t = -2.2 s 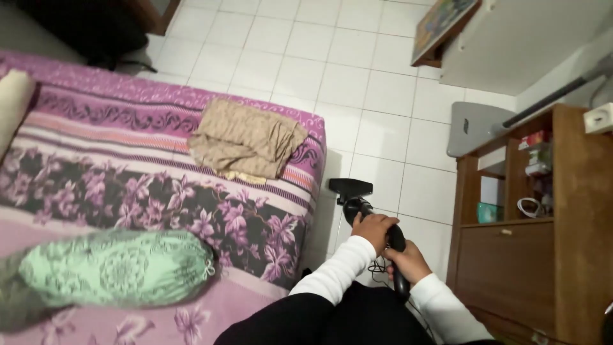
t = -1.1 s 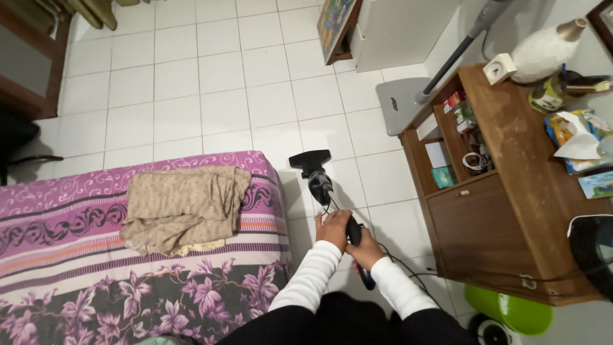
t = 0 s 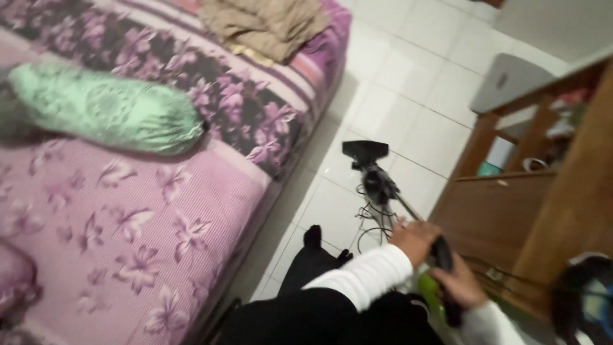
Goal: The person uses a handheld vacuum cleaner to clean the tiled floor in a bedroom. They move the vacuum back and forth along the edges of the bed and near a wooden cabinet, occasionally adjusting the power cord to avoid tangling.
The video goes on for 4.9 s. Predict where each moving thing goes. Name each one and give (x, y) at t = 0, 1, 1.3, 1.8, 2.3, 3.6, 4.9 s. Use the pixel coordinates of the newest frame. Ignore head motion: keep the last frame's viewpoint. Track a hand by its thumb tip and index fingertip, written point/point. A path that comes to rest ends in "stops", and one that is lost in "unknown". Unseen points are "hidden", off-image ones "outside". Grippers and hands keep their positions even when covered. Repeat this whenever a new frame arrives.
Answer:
black corded stick vacuum cleaner: (381, 189) (371, 229) (373, 250) (348, 250) (309, 258) (291, 305) (296, 305)
left hand: (430, 242)/(439, 232) (450, 283)/(452, 255) (451, 298)/(452, 270) (422, 292)/(417, 268) (378, 284)/(367, 261) outside/(352, 330) (321, 342)/(315, 330)
right hand: (430, 271)/(433, 253) (479, 309)/(468, 295) (489, 321)/(469, 293) (465, 307)/(435, 280) (411, 291)/(401, 280) outside outside

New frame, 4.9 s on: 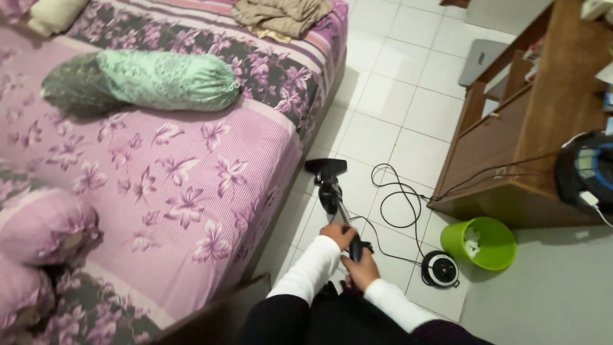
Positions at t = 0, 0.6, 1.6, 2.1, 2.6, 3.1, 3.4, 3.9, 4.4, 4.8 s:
black corded stick vacuum cleaner: (331, 199) (333, 165) (397, 111) (424, 90) (445, 77) (432, 77) (430, 80) (456, 73) (476, 55) (463, 43)
left hand: (357, 229)/(350, 230) (344, 202)/(331, 194) (389, 151)/(385, 146) (403, 126)/(405, 121) (435, 118)/(431, 109) (431, 123)/(423, 115) (425, 118)/(421, 117) (452, 107)/(442, 108) (504, 83)/(478, 92) (500, 60)/(470, 70)
right hand: (341, 257)/(351, 255) (318, 214)/(325, 210) (365, 147)/(366, 152) (384, 116)/(390, 122) (413, 112)/(419, 114) (403, 126)/(408, 129) (401, 116)/(406, 123) (431, 103)/(429, 105) (478, 104)/(476, 102) (471, 89)/(467, 90)

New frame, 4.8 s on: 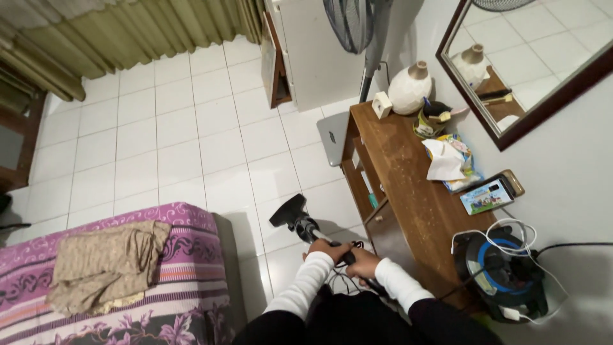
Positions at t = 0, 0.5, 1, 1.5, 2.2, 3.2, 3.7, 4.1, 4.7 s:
black corded stick vacuum cleaner: (308, 230) (298, 223) (290, 206) (270, 184) (274, 178) (225, 141) (225, 142) (241, 154) (233, 155)
left hand: (352, 246)/(333, 250) (337, 239)/(317, 240) (327, 221)/(310, 222) (301, 202)/(284, 203) (310, 184)/(302, 193) (258, 149)/(247, 153) (258, 149)/(249, 153) (288, 147)/(271, 154) (272, 138)/(264, 143)
right hand: (348, 276)/(344, 264) (331, 267)/(324, 251) (317, 247)/(318, 230) (290, 218)/(289, 219) (308, 204)/(306, 196) (253, 157)/(259, 168) (252, 154)/(257, 166) (293, 163)/(290, 162) (282, 156)/(281, 156)

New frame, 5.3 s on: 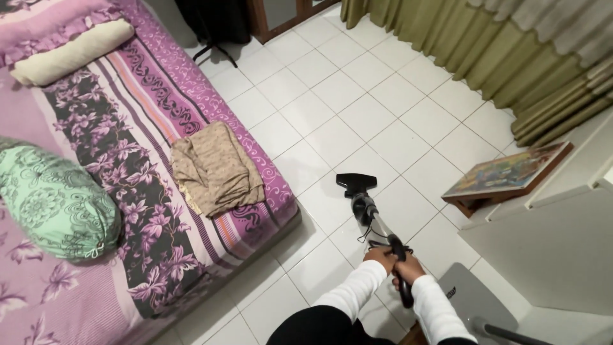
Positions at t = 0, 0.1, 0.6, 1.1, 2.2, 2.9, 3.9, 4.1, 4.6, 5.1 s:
black corded stick vacuum cleaner: (366, 211) (365, 217) (352, 234) (358, 230) (333, 279) outside outside outside outside outside
left hand: (395, 256)/(394, 249) (396, 264)/(393, 263) (370, 291)/(355, 286) (372, 285)/(357, 277) outside/(334, 328) outside outside outside outside outside
right hand: (393, 262)/(391, 263) (388, 271)/(387, 273) (346, 312)/(350, 301) (350, 303)/(353, 290) outside outside outside outside outside outside

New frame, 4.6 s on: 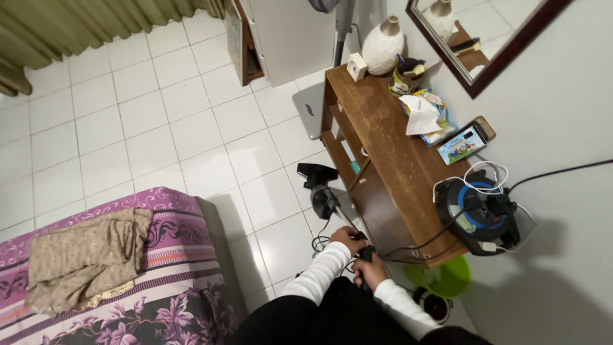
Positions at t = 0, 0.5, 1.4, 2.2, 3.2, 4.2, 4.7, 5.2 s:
black corded stick vacuum cleaner: (326, 203) (333, 206) (301, 169) (272, 209) (308, 283) outside outside outside
left hand: (368, 243)/(357, 235) (365, 239)/(365, 232) (269, 175)/(270, 174) (245, 193)/(251, 194) (339, 302)/(321, 286) outside outside outside
right hand: (353, 266)/(357, 257) (360, 262)/(367, 265) (286, 157)/(290, 160) (244, 204)/(249, 207) (334, 330)/(330, 316) outside outside outside

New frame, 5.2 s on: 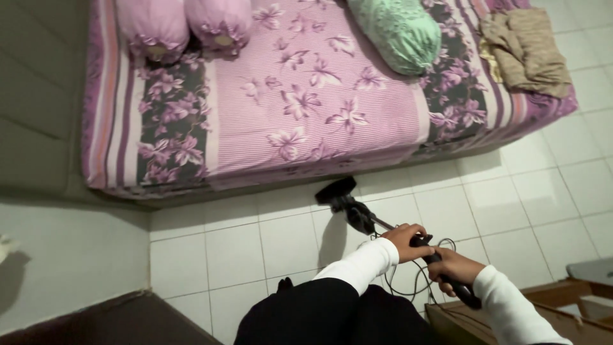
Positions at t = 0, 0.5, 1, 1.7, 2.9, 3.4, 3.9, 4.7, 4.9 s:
black corded stick vacuum cleaner: (361, 218) (269, 232) (203, 245) (156, 256) (143, 264) (126, 264) (193, 265) (294, 260) (292, 263)
left hand: (432, 250)/(426, 237) (340, 237)/(331, 230) (269, 231)/(262, 231) (211, 231)/(202, 231) (195, 230)/(187, 236) (174, 228)/(171, 236) (249, 225)/(241, 234) (348, 212)/(336, 225) (347, 221)/(334, 231)
right hand: (432, 275)/(423, 264) (350, 260)/(336, 250) (280, 255)/(273, 251) (219, 262)/(217, 256) (206, 252)/(201, 246) (207, 247)/(208, 244) (274, 241)/(273, 239) (371, 230)/(370, 226) (366, 237)/(358, 233)

